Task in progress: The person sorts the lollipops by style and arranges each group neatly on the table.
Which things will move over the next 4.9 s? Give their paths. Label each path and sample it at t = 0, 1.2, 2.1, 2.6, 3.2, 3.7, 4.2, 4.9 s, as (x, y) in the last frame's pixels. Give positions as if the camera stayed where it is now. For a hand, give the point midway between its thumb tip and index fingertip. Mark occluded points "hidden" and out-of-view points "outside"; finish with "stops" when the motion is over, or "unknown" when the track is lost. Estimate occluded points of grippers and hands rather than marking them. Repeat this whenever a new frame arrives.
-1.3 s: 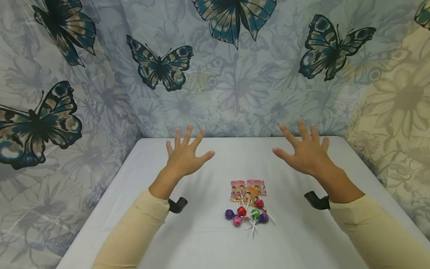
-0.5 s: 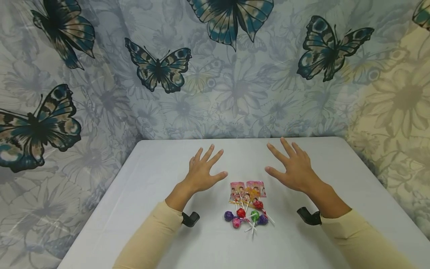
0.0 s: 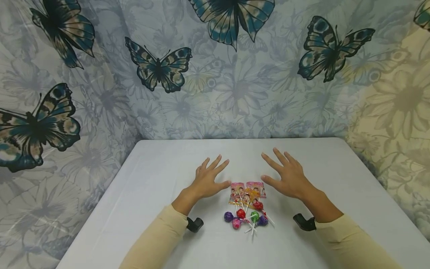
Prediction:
flat lollipop in pink wrapper: (237, 189) (237, 189) (237, 188) (236, 188) (234, 186) (233, 185) (230, 184) (222, 178)
left hand: (235, 172) (241, 185) (242, 188) (241, 189) (239, 186) (237, 184) (233, 182) (224, 175)
right hand: (269, 166) (264, 179) (263, 189) stops

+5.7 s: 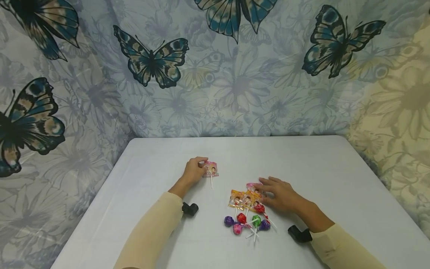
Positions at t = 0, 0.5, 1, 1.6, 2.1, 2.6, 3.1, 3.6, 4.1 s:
flat lollipop in pink wrapper: (210, 169) (209, 163) (209, 158) stops
left hand: (213, 164) (211, 158) stops

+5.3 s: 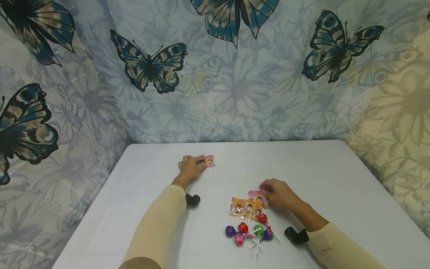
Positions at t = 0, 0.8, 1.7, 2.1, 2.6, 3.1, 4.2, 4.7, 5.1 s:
flat lollipop in pink wrapper: (258, 197) (260, 196) (262, 194) (261, 182) (251, 170) (245, 165) (235, 160) stops
right hand: (269, 194) (270, 188) (270, 188) (269, 176) (260, 165) (254, 159) (244, 156) stops

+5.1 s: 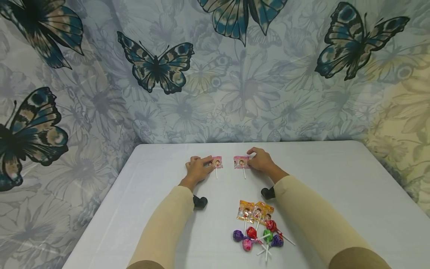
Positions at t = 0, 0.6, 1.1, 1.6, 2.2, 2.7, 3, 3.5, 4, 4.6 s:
flat lollipop in orange wrapper: (263, 211) (263, 211) (263, 211) (263, 211) (263, 211) (263, 213) (262, 214) (262, 210) (264, 203) (264, 197)
right hand: (254, 158) (259, 164) (263, 174) (270, 189) (275, 204) (277, 212) (279, 212) (276, 208) (277, 201) (276, 193)

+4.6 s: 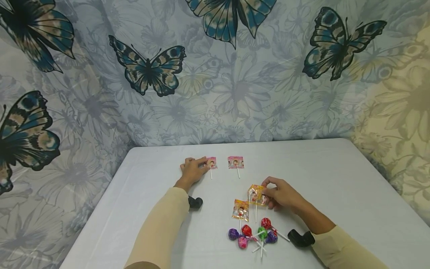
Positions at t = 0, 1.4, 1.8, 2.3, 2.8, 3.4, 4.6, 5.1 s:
flat lollipop in orange wrapper: (258, 195) (260, 173) (260, 169) (257, 163) (256, 160) stops
right hand: (269, 190) (270, 168) (269, 162) (267, 157) (266, 156) (266, 155) (261, 158) (266, 159)

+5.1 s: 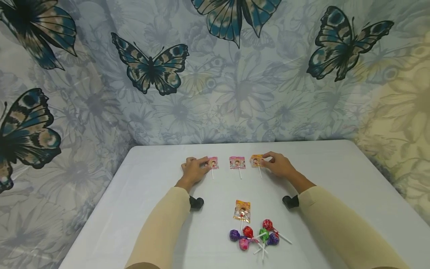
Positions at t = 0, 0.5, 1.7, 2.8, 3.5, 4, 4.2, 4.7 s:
right hand: (268, 160) (266, 172) (255, 199) (257, 207) (259, 209) (260, 207) (257, 205) (256, 205)

